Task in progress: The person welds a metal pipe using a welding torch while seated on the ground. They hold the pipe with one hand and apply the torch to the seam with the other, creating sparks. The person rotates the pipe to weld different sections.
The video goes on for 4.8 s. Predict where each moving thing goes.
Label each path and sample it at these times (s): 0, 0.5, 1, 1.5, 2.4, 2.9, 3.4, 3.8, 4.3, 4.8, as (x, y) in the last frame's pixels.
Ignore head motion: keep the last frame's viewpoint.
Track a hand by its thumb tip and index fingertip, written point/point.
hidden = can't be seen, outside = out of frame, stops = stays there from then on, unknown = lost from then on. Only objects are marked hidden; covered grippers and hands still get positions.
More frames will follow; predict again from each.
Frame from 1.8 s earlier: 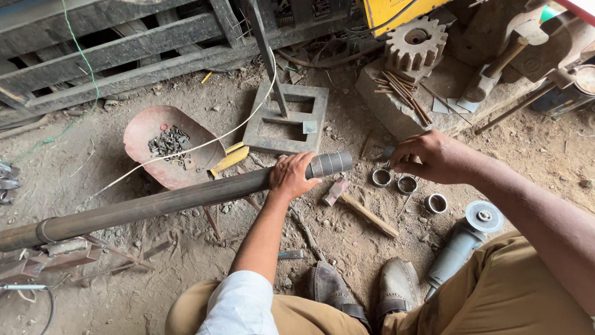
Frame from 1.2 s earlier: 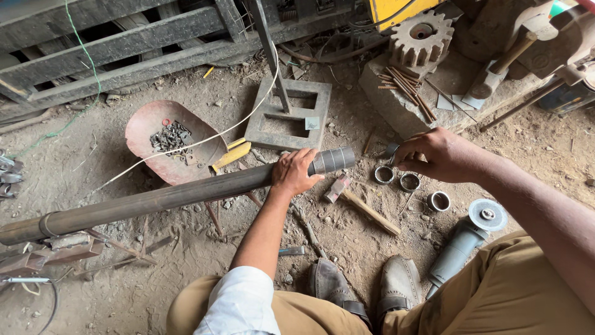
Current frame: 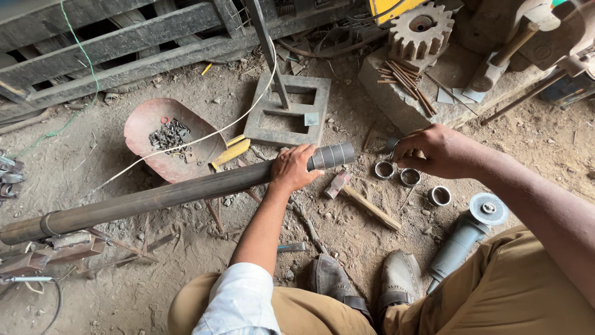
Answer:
metal guide ring: (318, 158) (320, 157) (329, 154) (336, 157) hidden hidden hidden hidden hidden hidden
left hand: (322, 175)/(314, 143) (300, 179)/(293, 154) (310, 171)/(304, 141) (311, 172)/(309, 143) (305, 169)/(311, 139) (307, 179)/(304, 160) (298, 163)/(302, 147) (303, 172)/(303, 143) (299, 178)/(301, 153) (299, 182)/(294, 160)
right hand: (399, 165)/(396, 160) (397, 154)/(395, 152) (347, 149)/(343, 146) (327, 144)/(327, 141) (332, 147)/(333, 147) (330, 149)/(333, 148) (327, 148)/(330, 148) stops

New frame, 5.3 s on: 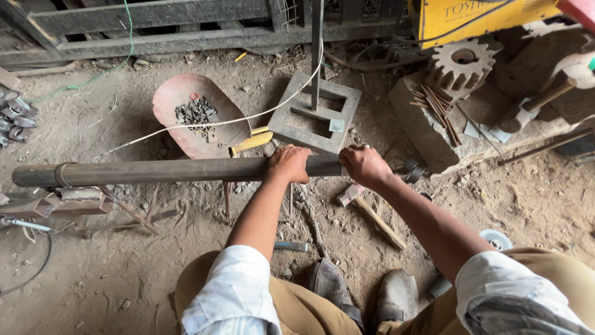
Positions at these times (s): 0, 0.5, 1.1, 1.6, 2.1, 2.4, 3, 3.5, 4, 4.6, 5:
metal guide ring: hidden hidden hidden hidden (332, 164) (337, 165) (330, 165) (323, 166) stops
left hand: (302, 180)/(306, 163) (299, 181)/(303, 163) (304, 183)/(303, 164) (303, 183)/(306, 164) (341, 186)/(336, 142) (336, 181)/(335, 151) (334, 182)/(331, 149) (319, 178)/(316, 152) (323, 182)/(318, 152) (328, 183)/(321, 151) (328, 182)/(320, 153)
right hand: (340, 158)/(343, 161) (339, 158)/(342, 159) (340, 159)/(342, 159) (343, 163)/(343, 163) (410, 142)/(406, 144) (395, 181)/(392, 175) (412, 187)/(406, 178) (414, 192)/(408, 184) (409, 191)/(401, 185) stops

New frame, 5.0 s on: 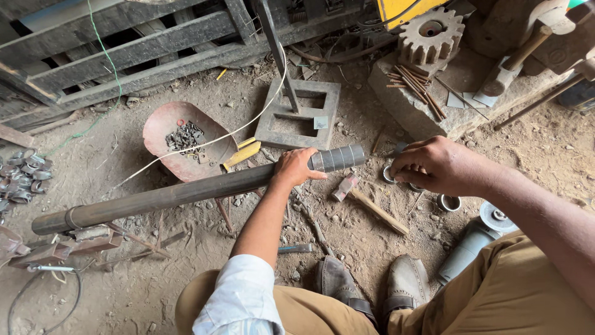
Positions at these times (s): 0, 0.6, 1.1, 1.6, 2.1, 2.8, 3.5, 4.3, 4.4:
metal guide ring: (317, 162) (316, 162) (315, 162) (315, 162) (316, 162) (318, 163) (333, 160) (341, 160) (343, 160)
left hand: (328, 179)/(316, 152) (323, 178)/(316, 150) (322, 176)/(316, 153) (322, 173)/(317, 150) (323, 170)/(318, 153) (299, 180)/(297, 151) (305, 182)/(302, 154) (322, 178)/(315, 147) (323, 178)/(316, 148)
right hand: (397, 177)/(389, 172) (398, 177)/(391, 173) (400, 179)/(388, 172) (401, 179)/(388, 173) (402, 180)/(390, 173) (404, 175)/(399, 169) (400, 176)/(395, 174) (330, 145)/(329, 141) (332, 144)/(332, 141)

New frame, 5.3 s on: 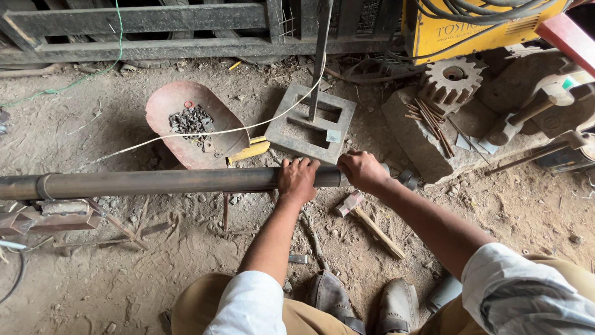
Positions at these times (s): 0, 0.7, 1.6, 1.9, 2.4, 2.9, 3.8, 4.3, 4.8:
left hand: (309, 190)/(315, 164) (296, 180)/(306, 159) (301, 194)/(302, 164) (299, 176)/(304, 156) (312, 192)/(302, 159) (308, 195)/(301, 163) (305, 186)/(297, 163) (305, 178)/(295, 163) (328, 195)/(327, 151)
right hand: (339, 166)/(341, 166) (337, 166)/(340, 168) (335, 168)/(338, 168) (334, 168)/(338, 168) (333, 167)/(336, 167) (333, 166)/(335, 165) (333, 165)/(336, 165) (335, 185)/(339, 186) (416, 188)/(412, 184)

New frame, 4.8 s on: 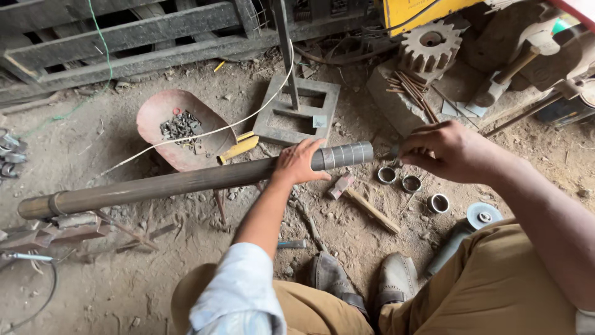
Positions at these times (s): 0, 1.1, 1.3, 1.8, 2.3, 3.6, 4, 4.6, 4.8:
metal guide ring: (328, 158) (324, 161) (324, 161) (321, 161) (315, 162) stops
left hand: (328, 181)/(322, 137) (327, 178)/(319, 150) (326, 181)/(319, 145) (323, 178)/(319, 149) (320, 179)/(315, 149) stops
right hand: (401, 163)/(398, 159) (416, 174)/(409, 168) (415, 176)/(409, 172) (415, 178)/(410, 174) (418, 179)/(410, 175) (415, 183)/(407, 180) stops

